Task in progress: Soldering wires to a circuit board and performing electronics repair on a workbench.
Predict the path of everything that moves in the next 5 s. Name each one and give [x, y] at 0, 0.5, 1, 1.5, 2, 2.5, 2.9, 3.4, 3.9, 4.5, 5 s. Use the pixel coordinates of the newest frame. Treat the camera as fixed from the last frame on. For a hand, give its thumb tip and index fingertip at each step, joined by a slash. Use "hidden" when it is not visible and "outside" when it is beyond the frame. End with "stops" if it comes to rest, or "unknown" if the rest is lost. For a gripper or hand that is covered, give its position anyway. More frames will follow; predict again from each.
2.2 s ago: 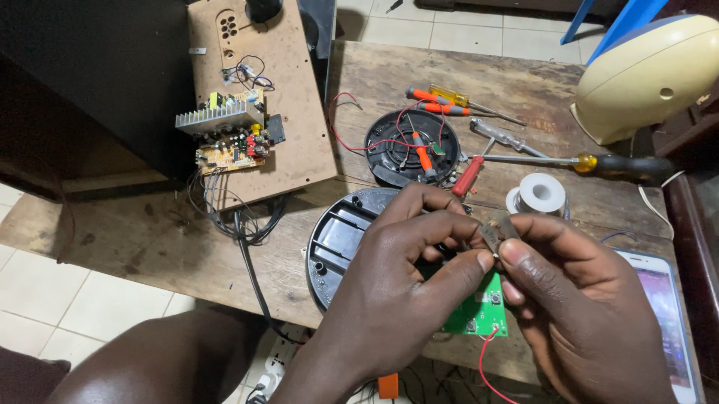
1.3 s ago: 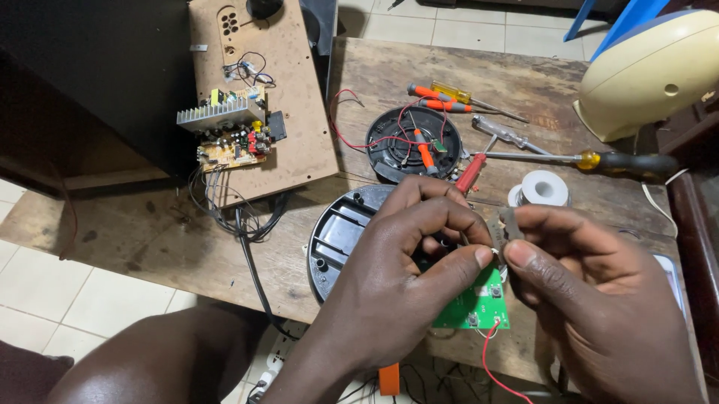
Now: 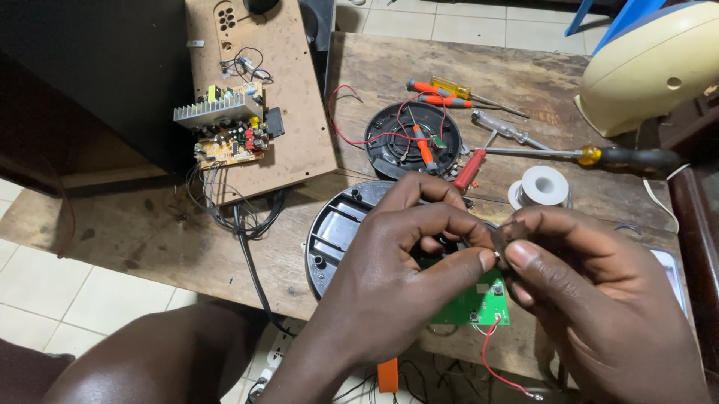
green circuit board with attached wires: [471, 291] [470, 291] [467, 284] [463, 287] [468, 286] [469, 289] [466, 286] [459, 287] [452, 291] stops
razor blade: [508, 238] [513, 243] [511, 243] [510, 242] [519, 239] [514, 234] [507, 234] [482, 232] [469, 236] stops
left hand: [487, 256]/[494, 250] [487, 260]/[497, 252] [480, 247]/[486, 244] [479, 246]/[482, 245] [482, 245]/[482, 248] [484, 251]/[481, 249] [467, 243]/[468, 242] [461, 239]/[463, 239] [454, 238]/[457, 239] stops
right hand: [515, 251]/[501, 237] [518, 255]/[500, 251] [535, 287]/[516, 276] [510, 257]/[522, 242] [520, 248]/[529, 237] [504, 244]/[527, 233] [510, 241]/[521, 224] [495, 237]/[497, 227] [484, 239]/[484, 235] [486, 237]/[481, 232] [488, 249]/[485, 233]

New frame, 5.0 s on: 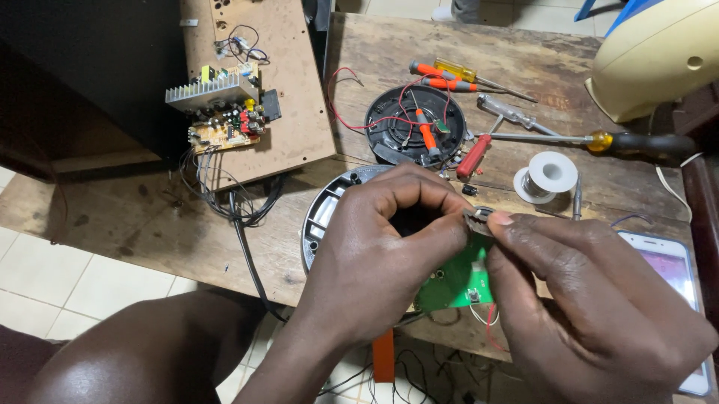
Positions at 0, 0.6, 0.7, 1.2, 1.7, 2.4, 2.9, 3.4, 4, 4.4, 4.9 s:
green circuit board with attached wires: [456, 276] [452, 279] [452, 279] [460, 277] [456, 279] [461, 272] [461, 275] [473, 270] [476, 277] [481, 283] [482, 278]
razor blade: [477, 223] [477, 228] [476, 228] [491, 215] [486, 225] [489, 217] [491, 214] [542, 187] [507, 208] stops
left hand: [462, 220]/[469, 225] [473, 218]/[471, 231] [470, 220]/[471, 230] [481, 217]/[481, 226] [475, 222]/[477, 225] [480, 216]/[477, 222] [479, 217]/[479, 223] [486, 217]/[485, 227] [489, 228]/[497, 229] [488, 240]/[490, 240] [494, 237]/[497, 235]
right hand: [498, 235]/[495, 217] [497, 222]/[494, 231] [499, 219]/[494, 230] [508, 222]/[513, 215] [508, 226]/[505, 224] [507, 216]/[506, 210] [516, 219]/[508, 207] [546, 204]/[572, 195] [514, 229]/[504, 223] [518, 233]/[506, 238] [524, 238]/[514, 230]

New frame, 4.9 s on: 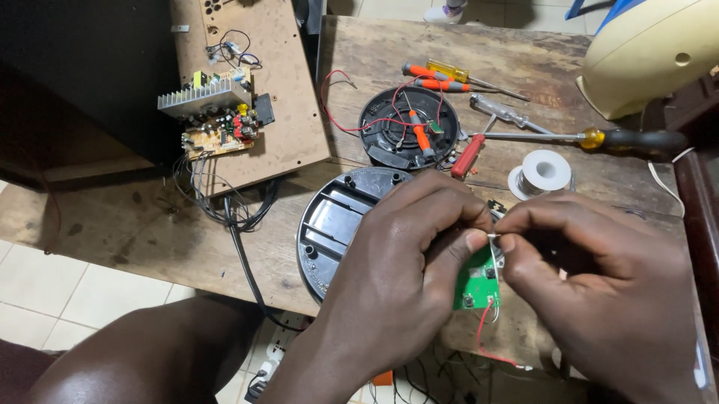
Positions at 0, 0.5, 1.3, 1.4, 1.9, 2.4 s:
green circuit board with attached wires: [472, 276] [469, 273] [473, 271] [473, 270] [458, 251] [462, 252]
left hand: [482, 235]/[485, 232] [478, 230]/[479, 234] [476, 227]/[481, 231] [474, 223]/[483, 221] [450, 201]/[460, 198] [445, 213]/[459, 188]
right hand: [513, 234]/[503, 227] [518, 221]/[513, 231] [512, 223]/[509, 243] [518, 223]/[509, 237] [484, 270]/[487, 219] [496, 250]/[493, 220]

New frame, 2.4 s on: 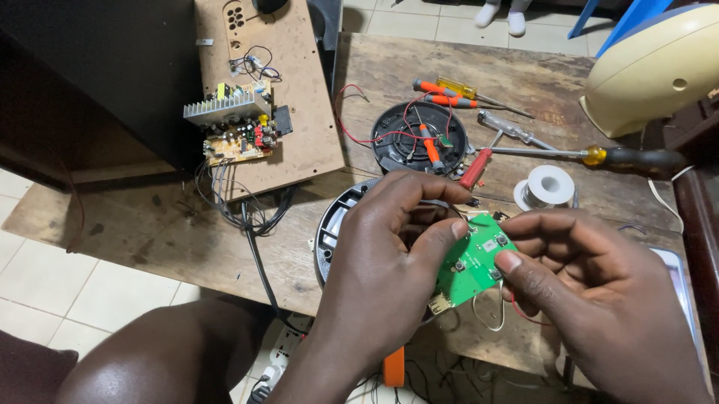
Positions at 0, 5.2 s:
left hand: [459, 223]/[472, 200] [484, 212]/[485, 213]
right hand: [504, 259]/[501, 231] outside

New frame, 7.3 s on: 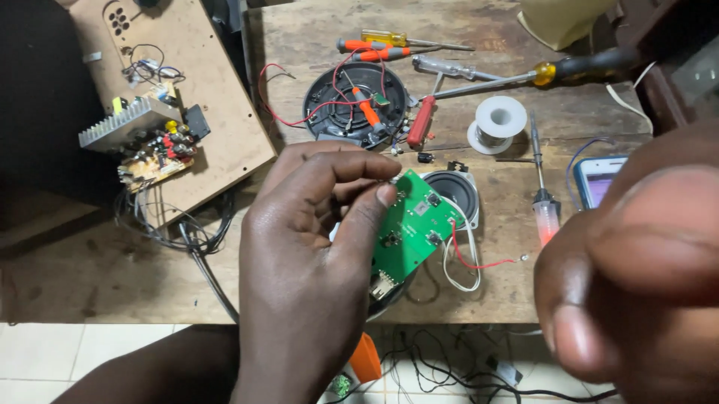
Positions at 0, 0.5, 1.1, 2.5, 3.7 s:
green circuit board with attached wires: [409, 228] [407, 233] [408, 248] [414, 250] [417, 239]
left hand: [382, 188]/[397, 174] [385, 193]/[400, 178] [394, 200]/[410, 190] [380, 205]/[408, 198] [389, 193]/[403, 185]

